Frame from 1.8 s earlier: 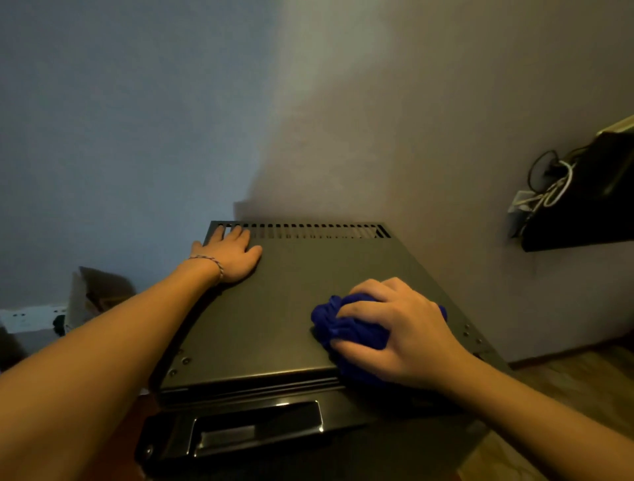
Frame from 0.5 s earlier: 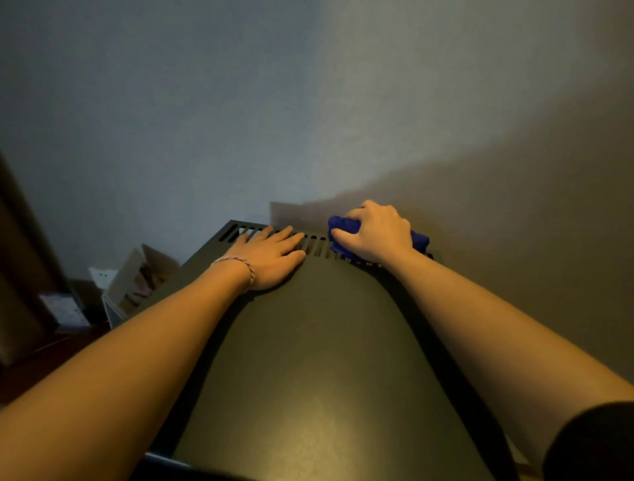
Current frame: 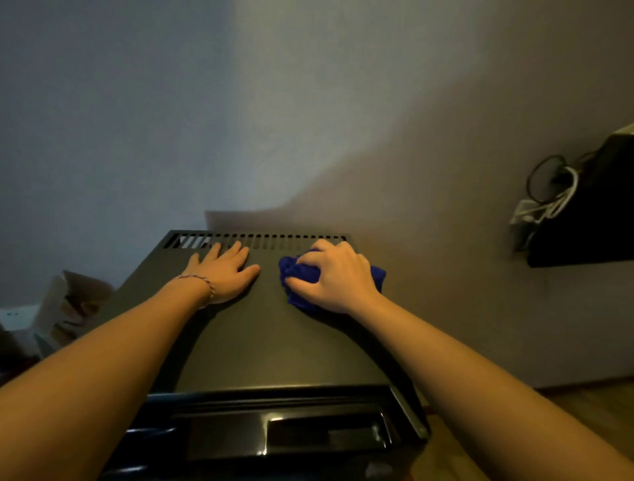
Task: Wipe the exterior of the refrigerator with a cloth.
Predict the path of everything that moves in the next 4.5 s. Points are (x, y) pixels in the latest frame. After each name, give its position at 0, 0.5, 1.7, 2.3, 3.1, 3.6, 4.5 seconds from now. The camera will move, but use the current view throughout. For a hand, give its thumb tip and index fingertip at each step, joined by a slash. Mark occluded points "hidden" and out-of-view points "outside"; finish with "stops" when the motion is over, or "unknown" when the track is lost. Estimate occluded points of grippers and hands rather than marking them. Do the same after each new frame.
blue cleaning cloth: (319, 278) (340, 368) (337, 240) (379, 306) (405, 324) (363, 253) (399, 380)
left hand: (258, 265)/(247, 244) (268, 309)/(263, 275) (305, 272)/(289, 248) (318, 310)/(294, 281) (380, 302)/(368, 279) (363, 273)/(349, 252) (374, 276)/(349, 251)
right hand: (286, 277)/(296, 266) (298, 377)/(308, 345) (313, 234)/(321, 236) (369, 303)/(366, 290) (397, 318)/(406, 310) (364, 247)/(362, 244) (395, 376)/(385, 368)

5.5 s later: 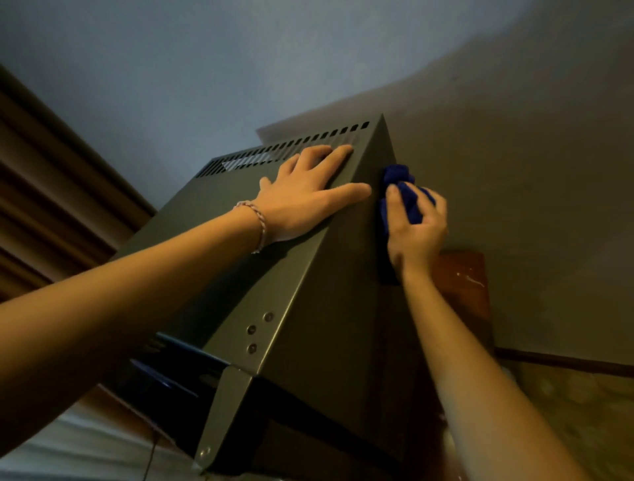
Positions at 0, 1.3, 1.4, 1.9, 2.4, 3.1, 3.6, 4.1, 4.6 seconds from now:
blue cleaning cloth: (404, 198) (390, 320) (398, 296) (430, 269) (405, 368) (424, 266) (430, 297) (416, 382) outside
left hand: (366, 183)/(351, 142) (355, 216)/(349, 155) (355, 217)/(352, 153) (361, 219)/(356, 151) (368, 222)/(359, 154) (364, 222)/(361, 154) (361, 222)/(360, 153) (352, 215)/(355, 154) (272, 276)/(285, 225)
right hand: (393, 189)/(397, 188) (374, 320)/(380, 304) (384, 294)/(387, 282) (429, 265)/(429, 263) (388, 370)/(395, 356) (418, 261)/(415, 259) (430, 293)/(431, 295) (410, 381)/(412, 373) (375, 455)/(378, 450)

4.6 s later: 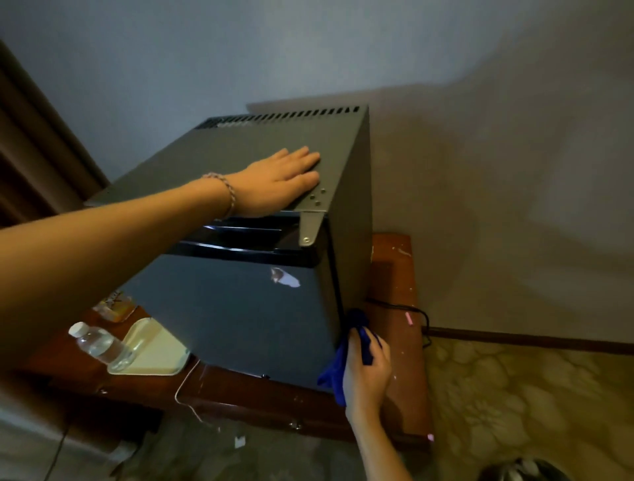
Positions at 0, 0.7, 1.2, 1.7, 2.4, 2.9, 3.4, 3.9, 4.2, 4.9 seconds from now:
blue cleaning cloth: (349, 354) (338, 289) (350, 373) (333, 342) (149, 209) (83, 216) (107, 220) (193, 226) (114, 218) (212, 226)
left hand: (315, 176)/(317, 151) (234, 201)/(244, 170) (230, 204)/(246, 172) (230, 204)/(245, 175) (101, 187)/(126, 174) (89, 174)/(127, 177) (98, 179)/(124, 171) (98, 181)/(123, 174) (99, 179)/(123, 173) (102, 185)/(127, 191)
right hand: (352, 334)/(356, 328) (344, 257)/(345, 254) (353, 344)/(353, 347) (349, 303)/(348, 302) (106, 214)/(135, 204) (47, 236)/(70, 223) (74, 240)/(98, 225) (160, 243)/(191, 231) (77, 241)/(102, 227) (179, 246)/(193, 229)

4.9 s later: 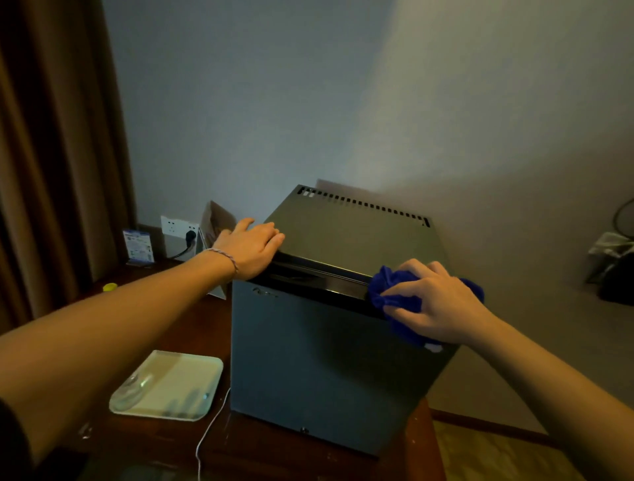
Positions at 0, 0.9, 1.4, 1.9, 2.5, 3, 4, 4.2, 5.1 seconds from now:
blue cleaning cloth: (414, 300) (449, 314) (427, 304) (420, 306) (376, 292) (373, 299) (330, 345) (280, 313) (419, 375)
left hand: (281, 235)/(275, 239) (371, 269)/(371, 250) (361, 272)/(364, 251) (276, 247)/(282, 235) (253, 254)/(269, 249) (256, 253)/(269, 261) (237, 324)/(242, 329) (233, 323)/(241, 327) (233, 328)/(241, 329)
right hand: (384, 308)/(377, 294) (428, 320)/(426, 312) (388, 303)/(387, 293) (382, 304)/(382, 300) (341, 286)/(347, 281) (349, 291)/(354, 281) (292, 337)/(300, 325) (237, 314)/(243, 295) (393, 363)/(415, 350)

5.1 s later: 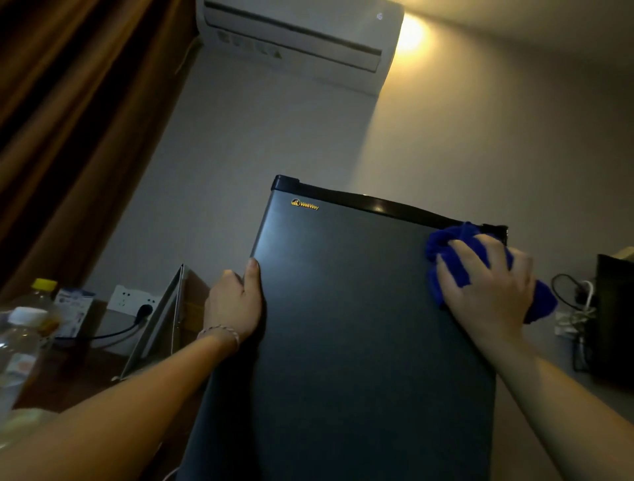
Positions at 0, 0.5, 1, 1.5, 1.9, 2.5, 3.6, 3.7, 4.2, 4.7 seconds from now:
blue cleaning cloth: (480, 270) (343, 231) (380, 235) (455, 281) (277, 251) (409, 284) (282, 284) (294, 300) (483, 391) (318, 334)
left hand: (252, 257)/(248, 287) (250, 261)/(248, 288) (250, 259)/(246, 285) (231, 295)/(239, 323) (226, 302)/(235, 329) (227, 302)/(237, 328) (213, 323)/(229, 348) (213, 322)/(229, 347) (202, 352)/(222, 370) (191, 373)/(211, 385)
right hand: (448, 262)/(465, 244) (294, 225)/(310, 212) (343, 236)/(355, 216) (416, 264)/(436, 245) (225, 259)/(241, 238) (371, 284)/(381, 264) (236, 296)/(247, 269) (252, 317)/(259, 288) (449, 379)/(466, 361) (265, 335)/(278, 311)

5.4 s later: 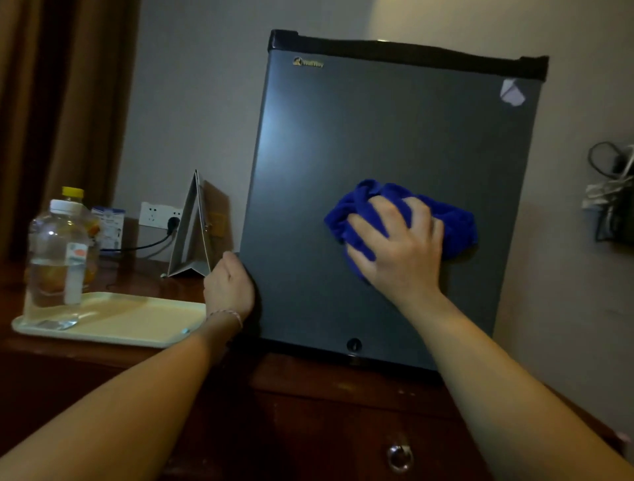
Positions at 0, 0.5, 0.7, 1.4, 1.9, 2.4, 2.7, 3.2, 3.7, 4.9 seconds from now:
blue cleaning cloth: (398, 224) (444, 253) (380, 238) (356, 255) (446, 312) (306, 297) (280, 290) (329, 297) (475, 329) (476, 341)
left hand: (223, 252)/(242, 271) (227, 261)/(243, 275) (227, 262)/(245, 277) (222, 268)/(243, 290) (224, 267)/(241, 278) (268, 142)/(262, 168) (269, 146)/(265, 180) stops
right hand: (357, 237)/(362, 214) (390, 251)/(408, 230) (323, 234)/(340, 217) (310, 266)/(319, 249) (395, 310)/(409, 297) (252, 312)/(260, 289) (231, 317)/(237, 288) (280, 319)/(288, 297) (439, 329)/(452, 317) (437, 357)/(448, 333)

